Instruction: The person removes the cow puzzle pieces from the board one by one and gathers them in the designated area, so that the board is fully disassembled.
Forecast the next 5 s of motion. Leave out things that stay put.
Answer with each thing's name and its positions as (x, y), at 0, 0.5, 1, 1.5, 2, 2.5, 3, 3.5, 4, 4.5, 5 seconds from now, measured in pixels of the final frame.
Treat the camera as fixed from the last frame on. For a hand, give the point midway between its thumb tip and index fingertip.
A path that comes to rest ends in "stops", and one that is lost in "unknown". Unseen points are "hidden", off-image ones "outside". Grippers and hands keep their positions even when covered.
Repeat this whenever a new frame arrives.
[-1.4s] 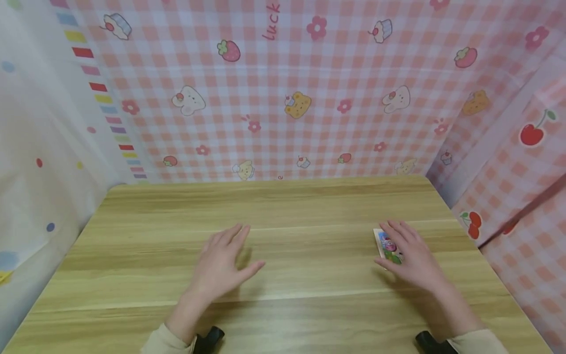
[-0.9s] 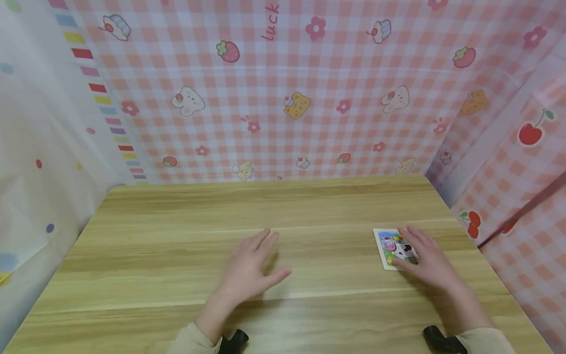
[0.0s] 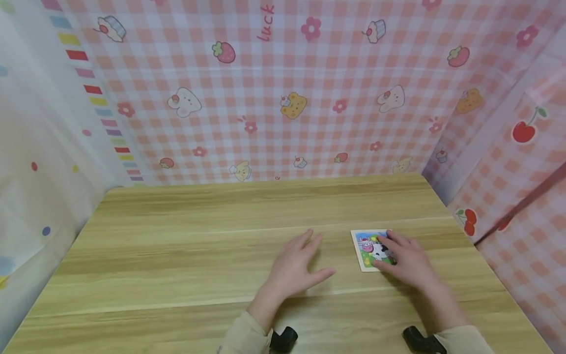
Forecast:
wooden cow puzzle board: (376, 251) (343, 249) (321, 250) (297, 252) (287, 253) stops
left hand: (324, 247) (320, 247) (304, 251) (286, 256) (278, 258) stops
right hand: (370, 246) (340, 243) (320, 244) (299, 247) (291, 248) (290, 243) (276, 237) (271, 235) stops

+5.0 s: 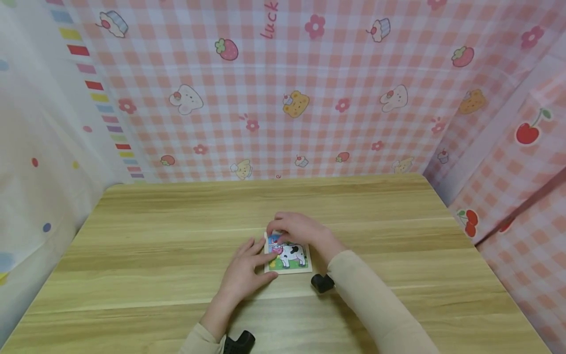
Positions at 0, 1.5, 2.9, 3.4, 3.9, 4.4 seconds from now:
blue and pink corner puzzle piece: (274, 239) (275, 237) (338, 231) stops
right hand: (271, 237) (272, 232) (331, 224) (332, 224) (333, 223) (339, 217)

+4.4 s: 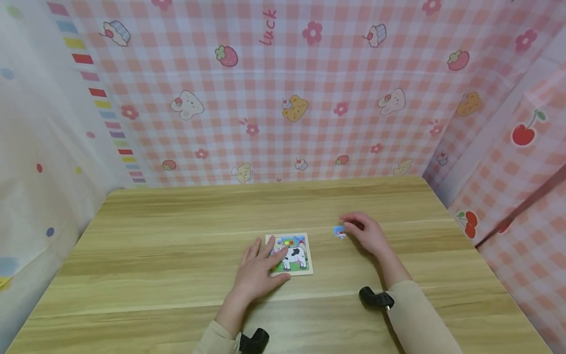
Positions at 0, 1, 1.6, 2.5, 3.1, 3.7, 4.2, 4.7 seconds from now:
right hand: (339, 219) (312, 225) (291, 233) (282, 240) stops

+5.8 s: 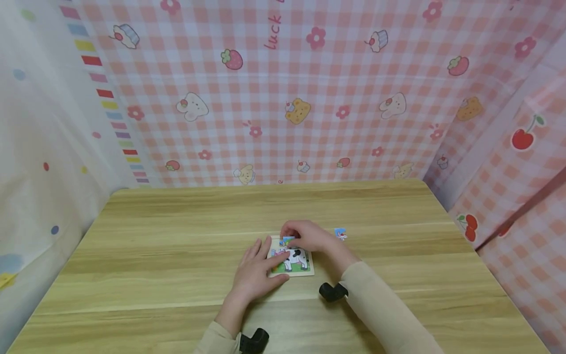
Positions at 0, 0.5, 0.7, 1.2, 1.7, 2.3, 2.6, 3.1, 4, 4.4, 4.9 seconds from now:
blue, green and yellow edge puzzle piece: (287, 241) (289, 239) (294, 236) (319, 235) (345, 231) (357, 231) stops
left hand: (286, 259) (287, 259) (287, 259) (282, 252) (276, 252) stops
right hand: (283, 238) (285, 235) (289, 233) (313, 232) (339, 227) (351, 228) (351, 227) (351, 227) (356, 222) (355, 220) (328, 226)

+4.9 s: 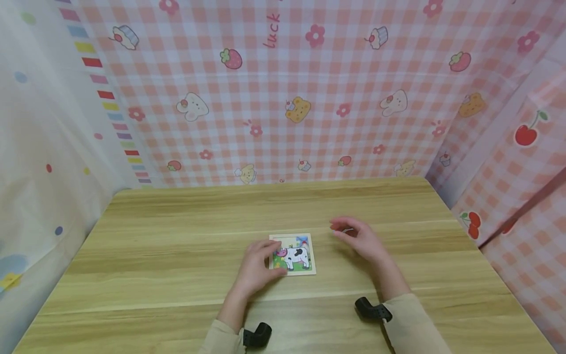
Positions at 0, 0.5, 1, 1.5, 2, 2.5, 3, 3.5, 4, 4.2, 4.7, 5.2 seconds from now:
blue corner puzzle piece with barn: (302, 241) (302, 241) (302, 241) (302, 241) (301, 241) (302, 239) (302, 239) (302, 239) (302, 237) (304, 236) (316, 235) (336, 236)
right hand: (329, 225) (309, 231) (301, 236) (296, 240) (296, 244) (295, 243) (295, 242) (295, 241) (295, 237) (296, 233) (307, 231) (328, 231)

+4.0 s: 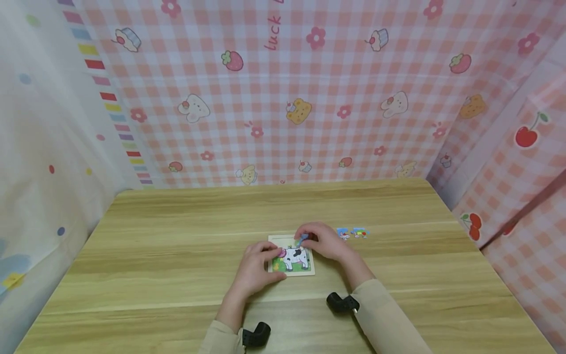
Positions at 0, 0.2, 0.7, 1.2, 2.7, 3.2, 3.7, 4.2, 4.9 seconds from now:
blue corner puzzle piece with barn: (302, 238) (304, 237) (316, 236) (337, 237) (375, 233) stops
right hand: (296, 238) (297, 234) (308, 232) (328, 232) (368, 225) (367, 225) (369, 224) (374, 220) (355, 224)

